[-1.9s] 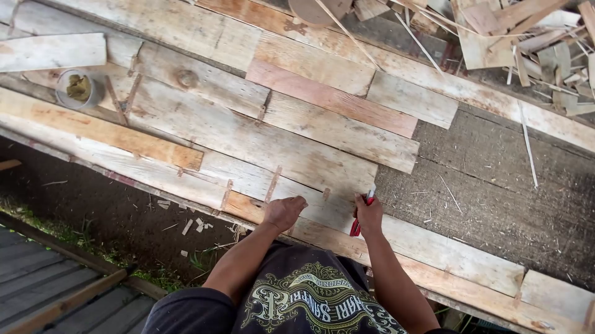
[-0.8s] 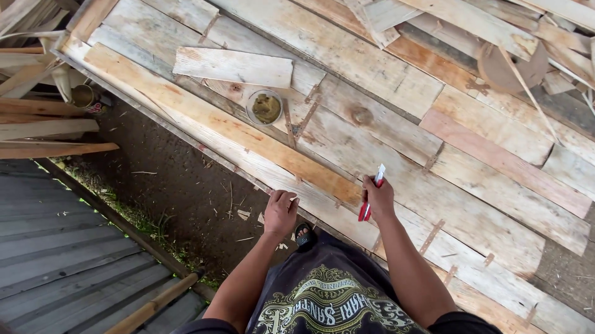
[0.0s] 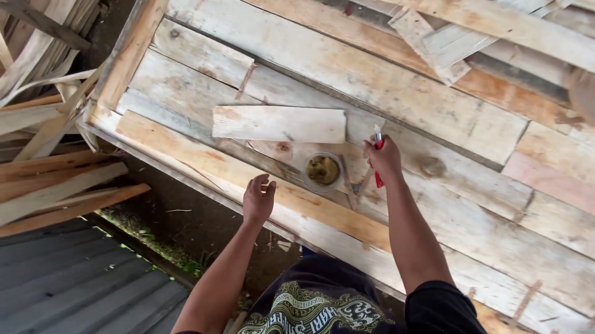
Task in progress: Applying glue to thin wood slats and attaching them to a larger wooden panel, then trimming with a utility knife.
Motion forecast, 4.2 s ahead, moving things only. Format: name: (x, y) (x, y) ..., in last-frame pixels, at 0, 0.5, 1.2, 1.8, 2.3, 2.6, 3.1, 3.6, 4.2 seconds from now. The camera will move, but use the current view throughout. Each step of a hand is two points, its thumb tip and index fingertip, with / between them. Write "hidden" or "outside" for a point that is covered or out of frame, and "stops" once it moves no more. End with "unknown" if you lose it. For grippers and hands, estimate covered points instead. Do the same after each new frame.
red utility knife: (379, 157) (341, 152) (339, 151) (346, 155) (359, 156) (360, 155) (379, 149) (368, 157) (381, 165)
short wide cream wood slat: (279, 123) (269, 123) (264, 123) (269, 109) (285, 119) (284, 119) (304, 108) (306, 112) (317, 118)
left hand: (273, 183)/(268, 178) (253, 154)/(244, 149) (250, 126)/(251, 102) (250, 108)/(250, 103) (254, 121)/(258, 112) (247, 111)/(233, 106) (260, 100)/(256, 94) (258, 99)/(246, 81) (261, 86)/(261, 83)
right hand: (365, 142)/(372, 141) (326, 145)/(334, 139) (330, 147)/(336, 144) (353, 131)/(349, 133) (349, 144)/(362, 136) (350, 142)/(362, 136) (376, 135)/(387, 130) (358, 142)/(371, 142) (381, 145)/(386, 149)

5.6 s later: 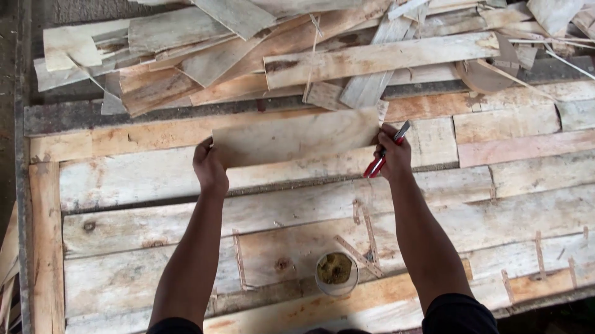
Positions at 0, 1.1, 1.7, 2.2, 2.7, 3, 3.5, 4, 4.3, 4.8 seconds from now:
red utility knife: (387, 150) (380, 91) (358, 169) (355, 170) (369, 215) (368, 241) (371, 282) (366, 293) (369, 295) (362, 296)
short wide cream wood slat: (296, 136) (288, 36) stops
long pale wood slat with dark mark at one end: (381, 58) (405, 67) (399, 99) (406, 94) (442, 158) (443, 180) (465, 276) (462, 286) (463, 284) (418, 274)
left hand: (218, 146)/(215, 137) (290, 111)/(267, 80) (306, 175)/(289, 155) (311, 176)/(304, 163) (307, 207)/(308, 204) (298, 236)/(301, 228) (300, 286)/(305, 275) (289, 296)/(286, 276) (286, 277)/(291, 274) (250, 271)/(257, 272)
right hand: (379, 135)/(382, 128) (382, 71)/(388, 77) (358, 150)/(363, 151) (354, 151)/(356, 151) (370, 196)/(373, 195) (370, 221)/(373, 218) (417, 266)/(384, 248) (388, 265)/(379, 260) (390, 266)/(381, 263) (387, 265)/(377, 272)

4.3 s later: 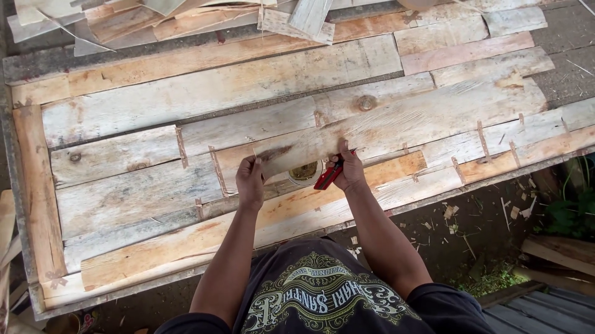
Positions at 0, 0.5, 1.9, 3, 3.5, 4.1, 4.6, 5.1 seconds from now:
red utility knife: (332, 172) (326, 173) (298, 141) (267, 12) (228, 25) outside outside outside
long pale wood slat with dark mark at one end: (395, 121) (363, 131) (317, 101) outside outside stops
left hand: (257, 161)/(261, 159) (227, 171)/(234, 173) (187, 176)/(199, 175) (174, 2)/outside (152, 15)/(142, 13) (203, 11)/outside (203, 18)/outside (204, 20)/outside
right hand: (345, 140)/(338, 142) (342, 140)/(336, 151) (303, 115)/(306, 124) outside (218, 7)/(216, 5) outside outside outside

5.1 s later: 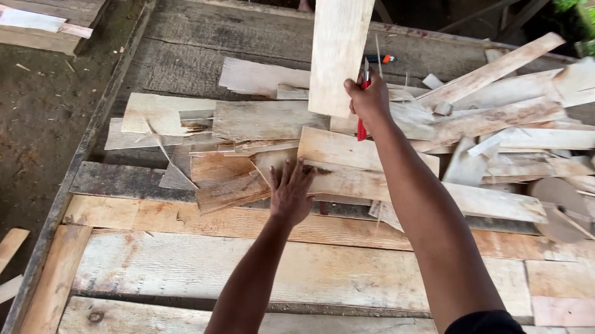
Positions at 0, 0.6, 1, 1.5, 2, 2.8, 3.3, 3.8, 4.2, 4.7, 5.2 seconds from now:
red utility knife: (363, 100) (346, 250) outside outside outside outside outside outside outside (226, 331) outside
short gray-white wood slat: (339, 51) (265, 229) outside outside outside outside outside (109, 333) outside stops
left hand: (313, 199)/(316, 169) (292, 234)/(280, 210) outside/(247, 329) outside outside (66, 333)/(51, 315) (91, 319)/(69, 308) (120, 322)/(97, 301) stops
right hand: (349, 80)/(357, 85) (324, 241)/(324, 241) outside outside outside outside (205, 323)/(218, 324) (210, 317)/(223, 322) (206, 320)/(220, 321) (210, 316)/(218, 314) (238, 330)/(244, 317)

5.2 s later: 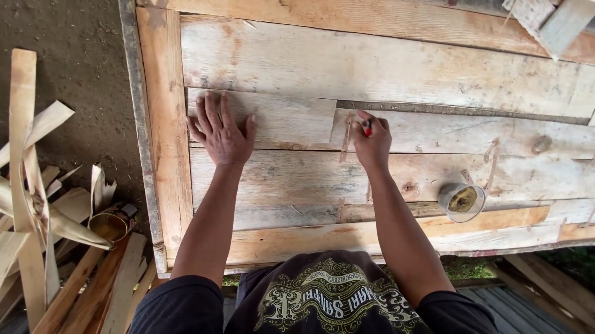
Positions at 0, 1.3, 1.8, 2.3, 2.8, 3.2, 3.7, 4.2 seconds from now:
red utility knife: (366, 132) (357, 121) (358, 119) (355, 117) (340, 127) (340, 125) stops
left hand: (252, 117)/(225, 94) (252, 116)/(225, 93) (253, 116)/(225, 94) (246, 112)/(218, 92) (244, 113)/(232, 91) (249, 113)/(232, 91) (251, 114)/(232, 92) (256, 117)/(263, 104)
right hand: (358, 124)/(361, 114) (346, 115)/(350, 115) (344, 116)/(352, 114) (344, 115)/(353, 112) (323, 119)/(324, 103) (321, 118)/(326, 104) (320, 118)/(328, 106) (320, 118)/(327, 109)

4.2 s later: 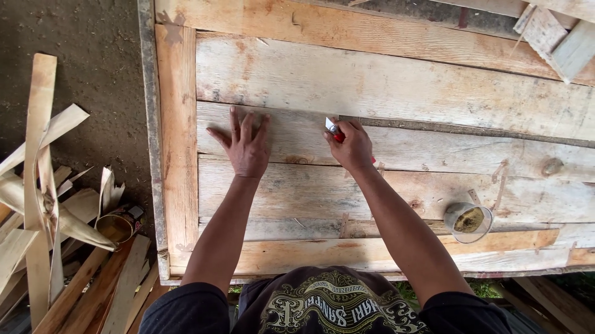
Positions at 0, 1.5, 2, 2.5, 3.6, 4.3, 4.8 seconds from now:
red utility knife: (344, 139) (368, 117) (370, 125) (380, 129) (383, 123) (369, 122) (364, 128)
left hand: (263, 130)/(269, 119) (282, 132)/(281, 115) (285, 130)/(285, 111) (288, 130)/(289, 111) (290, 127)/(288, 109) (284, 132)/(284, 111) (284, 134)/(285, 113)
right hand: (325, 134)/(333, 126) (360, 116)/(360, 100) (348, 123)/(358, 109) (355, 129)/(361, 129) (364, 121)/(361, 122) (369, 127)/(384, 128) (337, 125)/(346, 122)

